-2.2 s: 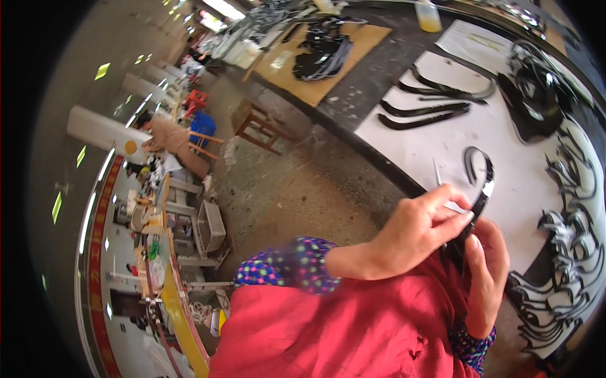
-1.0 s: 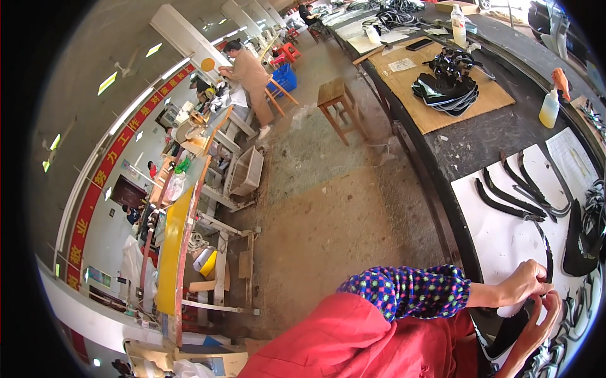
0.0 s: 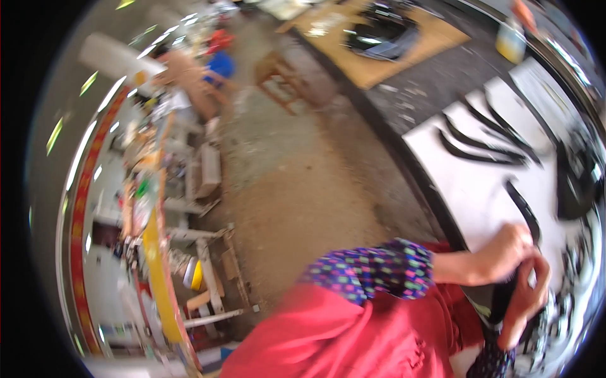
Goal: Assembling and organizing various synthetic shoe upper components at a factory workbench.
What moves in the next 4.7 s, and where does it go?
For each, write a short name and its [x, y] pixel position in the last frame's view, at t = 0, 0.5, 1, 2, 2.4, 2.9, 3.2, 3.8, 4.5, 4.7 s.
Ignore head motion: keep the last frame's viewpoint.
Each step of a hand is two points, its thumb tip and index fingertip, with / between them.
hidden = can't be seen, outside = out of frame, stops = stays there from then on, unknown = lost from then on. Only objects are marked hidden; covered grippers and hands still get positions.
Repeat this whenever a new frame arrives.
curved glossy black strip: [526, 212] [505, 209] [498, 213] [493, 210] [487, 219] [484, 216] [473, 219] [474, 221] [466, 222] [462, 224]
glossy black shoe upper: [502, 298] [501, 296] [498, 291] [497, 286] [492, 287] [495, 286] [494, 286] [507, 289] [489, 295] [494, 296]
left hand: [529, 254]/[522, 256] [514, 247]/[516, 243] [505, 243]/[512, 235] [499, 244]/[522, 228] [501, 253]/[523, 246] [500, 243]/[509, 236] [502, 250]/[514, 240] [498, 244]/[508, 236] [497, 247]/[505, 237] [490, 240]/[496, 230]
right hand: [528, 262]/[532, 255] [516, 260]/[521, 253] [510, 259]/[524, 250] [512, 249]/[517, 241] [506, 257]/[513, 251] [506, 259]/[519, 248] [508, 259]/[519, 250] [518, 258]/[520, 250] [515, 250]/[517, 252] [528, 252]/[526, 253]

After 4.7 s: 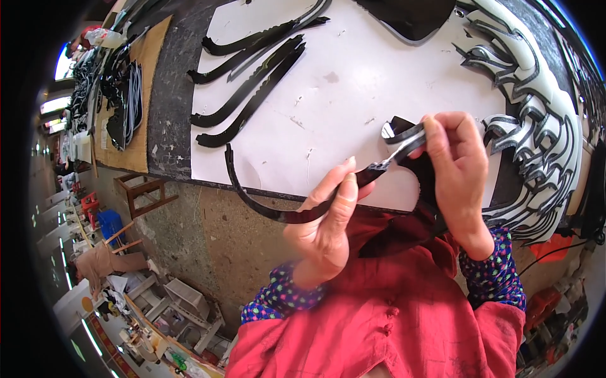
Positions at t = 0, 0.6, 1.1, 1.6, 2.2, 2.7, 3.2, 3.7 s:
curved glossy black strip: [288, 216] [254, 185] [196, 177] [252, 156] [263, 145] [270, 138] [298, 129] [306, 120]
glossy black shoe upper: [428, 217] [429, 219] [454, 179] [438, 199] [434, 196] [429, 197] [426, 197] [423, 190]
left hand: [345, 184]/[344, 159] [299, 164]/[301, 147] [221, 162]/[228, 145] [294, 152]/[298, 141] [313, 141]/[315, 127] [327, 131]/[332, 129] [331, 160]/[330, 190] [381, 135]/[355, 144]
right hand: [424, 124]/[424, 126] [395, 177]/[398, 144] [375, 167]/[365, 138] [419, 132]/[421, 110] [416, 129]/[417, 109] [411, 134]/[414, 115] [411, 130]/[413, 115] [425, 119]/[417, 107]

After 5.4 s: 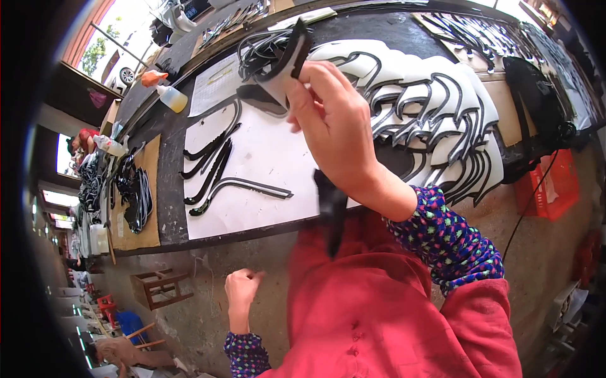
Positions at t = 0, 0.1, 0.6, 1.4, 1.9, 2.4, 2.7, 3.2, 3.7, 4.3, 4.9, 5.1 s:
curved glossy black strip: [243, 184] [243, 184] [243, 184] [243, 184] [243, 184] [243, 184] [243, 184] [243, 184] [234, 181] [253, 185] stops
glossy black shoe upper: [320, 170] [287, 111] [280, 97] stops
glossy black shoe upper: [471, 94] [471, 94] [471, 94] [471, 94] [460, 51] [366, 224] [347, 204] [337, 198] [338, 183] [334, 194] stops
left hand: [258, 272]/[250, 276] [271, 265]/[261, 266] [353, 256]/[351, 241] [445, 234]/[473, 228] [418, 221]/[437, 201] [323, 219]/[345, 176] [328, 263]/[333, 218] [281, 214]/[290, 196] [266, 185]/[268, 172] [281, 193]/[290, 176] stops
right hand: [288, 93]/[293, 83] [283, 64]/[291, 49] [253, 240]/[264, 229] [490, 111]/[494, 104] [482, 69]/[483, 57] [410, 180]/[376, 181] [385, 147]/[342, 136] [341, 166]/[343, 152] [314, 159]/[316, 155] [312, 158]/[318, 157] stops

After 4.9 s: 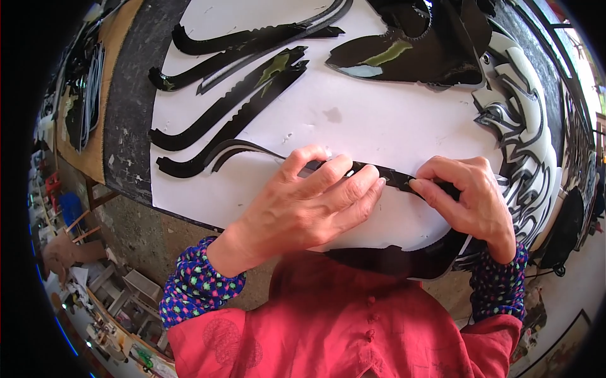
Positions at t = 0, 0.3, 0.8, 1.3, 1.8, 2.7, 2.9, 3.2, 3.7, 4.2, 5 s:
curved glossy black strip: [309, 164] [310, 166] [309, 166] [308, 166] [308, 166] [310, 165] [311, 165] [310, 165] [308, 160] [328, 167] [304, 167]
glossy black shoe upper: [432, 260] [431, 256] [430, 257] [429, 259] [428, 260] [428, 260] [429, 259] [428, 259] [434, 258] [440, 258] [449, 233]
right hand: [419, 184]/[423, 184] [420, 184]/[425, 182] [418, 184]/[422, 182] [418, 184]/[421, 182] [416, 183]/[423, 183] [416, 184]/[424, 182] [415, 184]/[423, 182] [415, 184]/[424, 181] [432, 183]/[446, 174] [432, 194]/[431, 168] [389, 232]/[395, 177]

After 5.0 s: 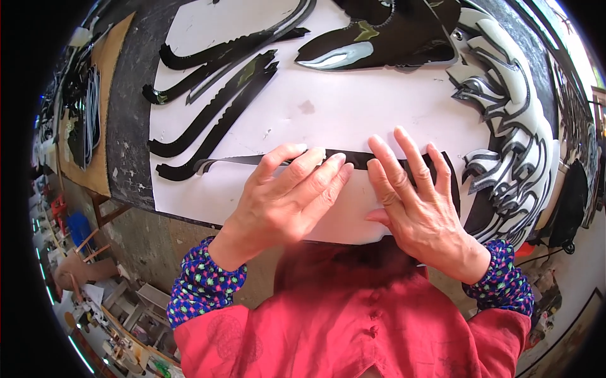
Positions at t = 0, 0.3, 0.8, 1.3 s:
curved glossy black strip: [286, 161] [275, 162] [293, 155] [308, 159]
glossy black shoe upper: [436, 213] [419, 204] [410, 201] [445, 212]
left hand: [325, 189]/[345, 171] [305, 185]/[327, 167] [318, 184]/[347, 167] [336, 190]/[355, 170]
right hand: [379, 218]/[375, 163] [342, 219]/[345, 173] [366, 226]/[381, 172] [401, 225]/[409, 176]

